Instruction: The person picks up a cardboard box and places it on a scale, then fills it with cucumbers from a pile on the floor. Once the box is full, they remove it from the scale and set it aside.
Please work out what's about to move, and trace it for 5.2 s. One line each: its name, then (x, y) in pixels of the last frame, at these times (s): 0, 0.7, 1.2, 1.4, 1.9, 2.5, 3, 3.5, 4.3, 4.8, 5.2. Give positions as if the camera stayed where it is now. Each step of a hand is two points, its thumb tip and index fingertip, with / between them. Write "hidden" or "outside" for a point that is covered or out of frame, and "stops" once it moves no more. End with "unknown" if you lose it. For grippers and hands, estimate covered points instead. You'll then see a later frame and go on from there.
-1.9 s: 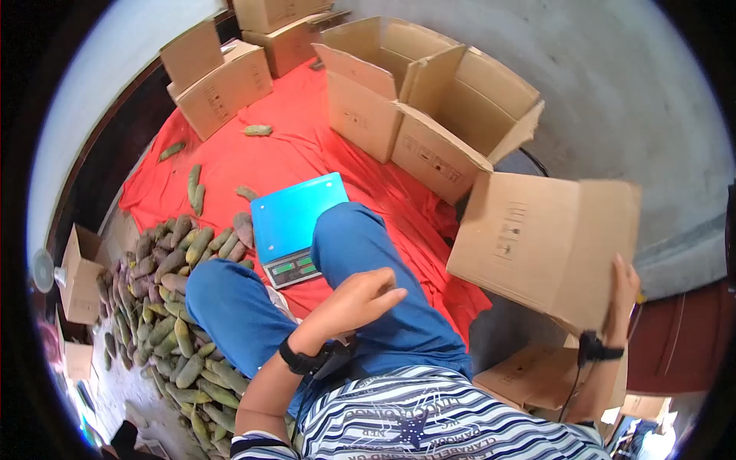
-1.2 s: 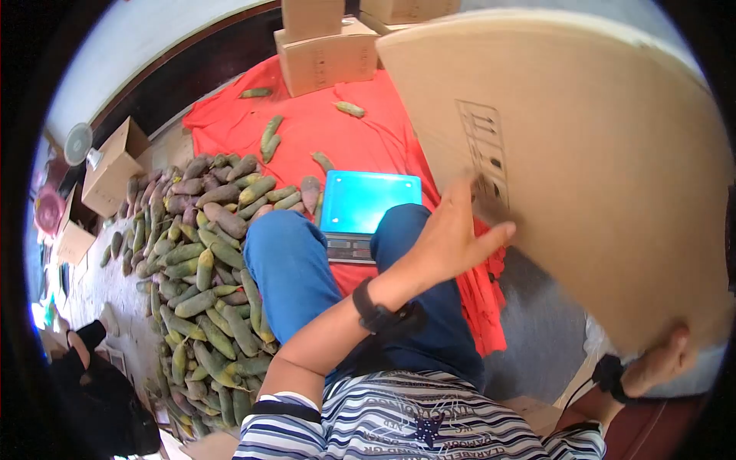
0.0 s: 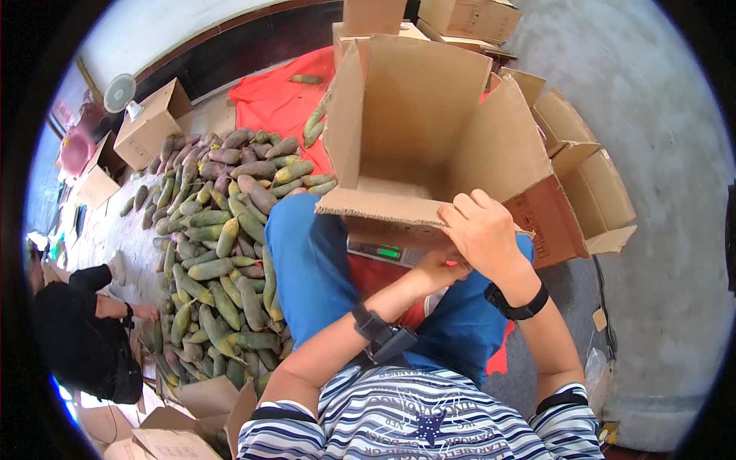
large open cardboard box: (431, 149) (428, 158) (429, 155) (428, 150) (417, 152) (421, 152) (421, 158) (415, 154) (418, 157) (418, 148) (418, 141)
long dark green cucumber: hidden hidden (259, 243) (259, 243) (259, 243) (259, 243) (281, 267) (252, 154) (376, 185) hidden hidden
left hand: (468, 268)/(471, 260) (467, 283)/(462, 262) (450, 282)/(444, 257) (418, 281)/(417, 256) (253, 279)/(236, 266) (255, 277)/(246, 260) (284, 289)/(289, 293) (264, 234)/(237, 206) (334, 142)/(331, 116) (274, 313)/(264, 309) (236, 300)/(226, 288)
right hand: (450, 225)/(451, 221) (441, 236)/(449, 219) (476, 231)/(483, 200) (478, 220)/(479, 200) (480, 213)/(476, 195) (472, 218)/(471, 200) (470, 233)/(470, 211) (466, 246)/(463, 226) (477, 238)/(476, 225) (477, 229)/(478, 219) (549, 220)/(546, 210)

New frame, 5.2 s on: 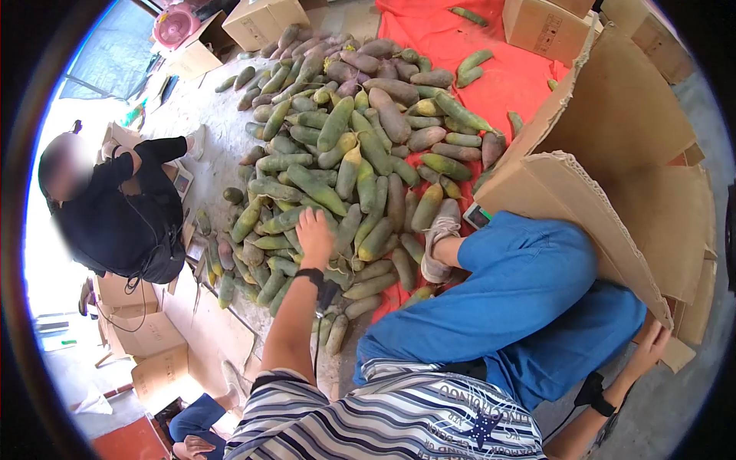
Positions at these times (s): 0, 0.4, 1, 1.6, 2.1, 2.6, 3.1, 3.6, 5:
dull green cucumber: (285, 220) (279, 194) (345, 176) hidden hidden hidden hidden hidden hidden
green cucumber: (336, 123) (336, 123) (336, 123) (336, 123) (336, 123) (336, 123) (336, 123) (342, 119) (638, 212)
left hand: (325, 226)/(318, 210) (307, 222)/(307, 209) (348, 190)/(319, 170) (622, 238)/(636, 182) (603, 238)/(605, 195) (580, 242)/(604, 176) (376, 135)/(350, 121) (345, 134)/(325, 141) (633, 243)/(619, 219)
right hand: (664, 328)/(666, 313) (645, 316)/(648, 305) (642, 315)/(646, 303) (643, 316)/(647, 303) (642, 312)/(645, 301) (645, 312)/(647, 300) (645, 321)/(647, 311) (646, 326)/(647, 314) (648, 330)/(649, 316)

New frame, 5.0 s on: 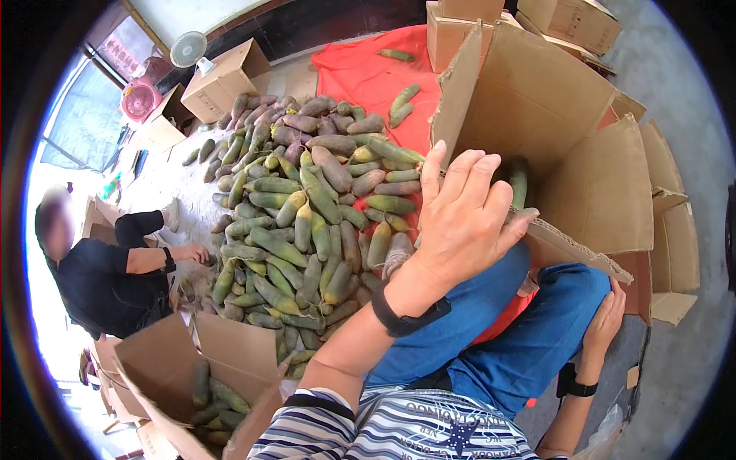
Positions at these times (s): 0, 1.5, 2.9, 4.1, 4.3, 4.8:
green cucumber with pale end: (321, 236) (321, 236) (367, 139) hidden hidden hidden
brownish yellow cucumber: (379, 245) (379, 245) (379, 245) (375, 247) (363, 255) (337, 280)
left hand: (524, 214)/(497, 197) (327, 276)/(314, 265) (351, 210)/(324, 155) (378, 251)/(373, 259) (356, 257)/(358, 256) (263, 222)/(253, 226)
right hand: (613, 294)/(612, 280) (597, 297)/(599, 283) (587, 281)/(587, 270) stops

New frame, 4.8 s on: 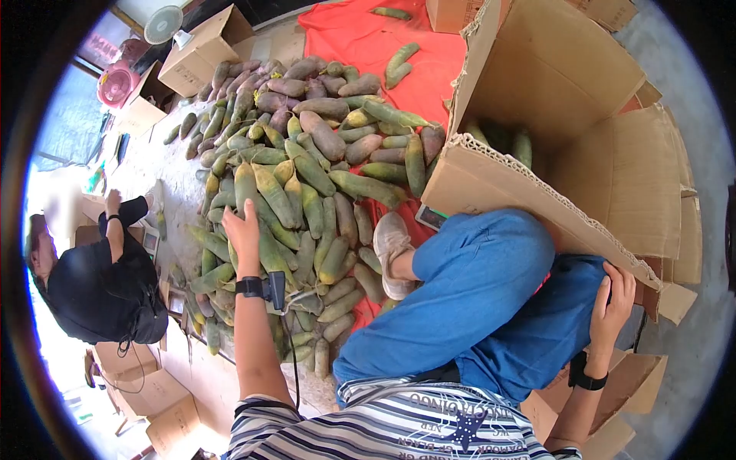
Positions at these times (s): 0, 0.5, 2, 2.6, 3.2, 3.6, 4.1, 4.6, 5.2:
large green cucumber with yellow tip: (271, 253) (271, 253) (271, 253) (271, 253) (271, 253) (264, 244) (271, 248) (270, 166) (564, 174)
left hand: (247, 203)/(237, 207) (393, 200)/(396, 184) (538, 234)/(541, 199) (497, 268)/(524, 208) (446, 255)/(439, 214) (283, 260)/(256, 260) (289, 259)/(279, 266) (283, 232)/(282, 200) (559, 202)/(560, 165)
right hand: (610, 280)/(610, 267) (610, 278)/(611, 264) (622, 303)/(626, 292) (622, 309)/(628, 296) (621, 299)/(621, 282) stops

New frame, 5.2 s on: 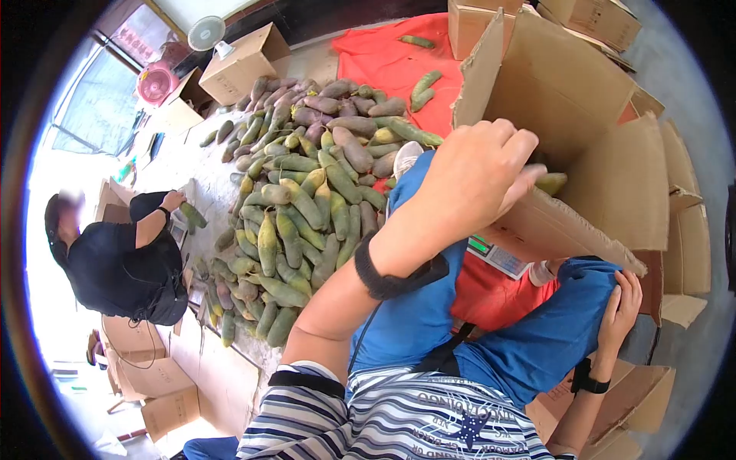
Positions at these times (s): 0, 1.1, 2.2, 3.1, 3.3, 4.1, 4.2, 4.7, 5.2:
yellowish green cucumber: (289, 239) (286, 229) (545, 184) stops
left hand: (530, 173)/(527, 144) (303, 243)/(283, 243) (492, 176)/(470, 94) (447, 237)/(414, 171) (450, 238)/(417, 172) (457, 349)/(499, 298) (470, 301)/(490, 261) (473, 249)/(480, 226) (397, 177)/(357, 122)

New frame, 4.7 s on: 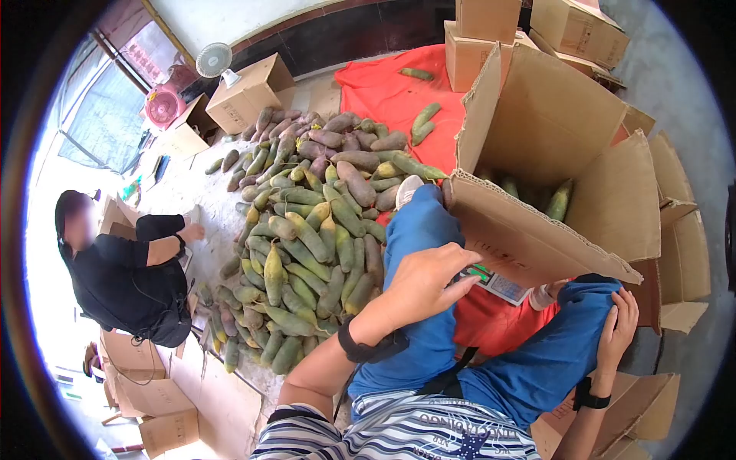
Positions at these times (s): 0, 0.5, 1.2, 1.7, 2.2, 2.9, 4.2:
empty cardboard box: (627, 408) (627, 408) (627, 408) (627, 408) (627, 408) (627, 408) (610, 438)
left hand: (473, 278)/(479, 258) (404, 216)/(368, 165) (461, 259)/(464, 212) (456, 255)/(461, 223) (459, 254)/(464, 225) (469, 250)/(466, 224) (457, 249)/(454, 223)
right hand: (617, 309)/(617, 296) (618, 310)/(618, 297) (616, 306)/(615, 293) (619, 309)/(620, 297) (605, 325)/(623, 303) (601, 334)/(617, 313) unknown

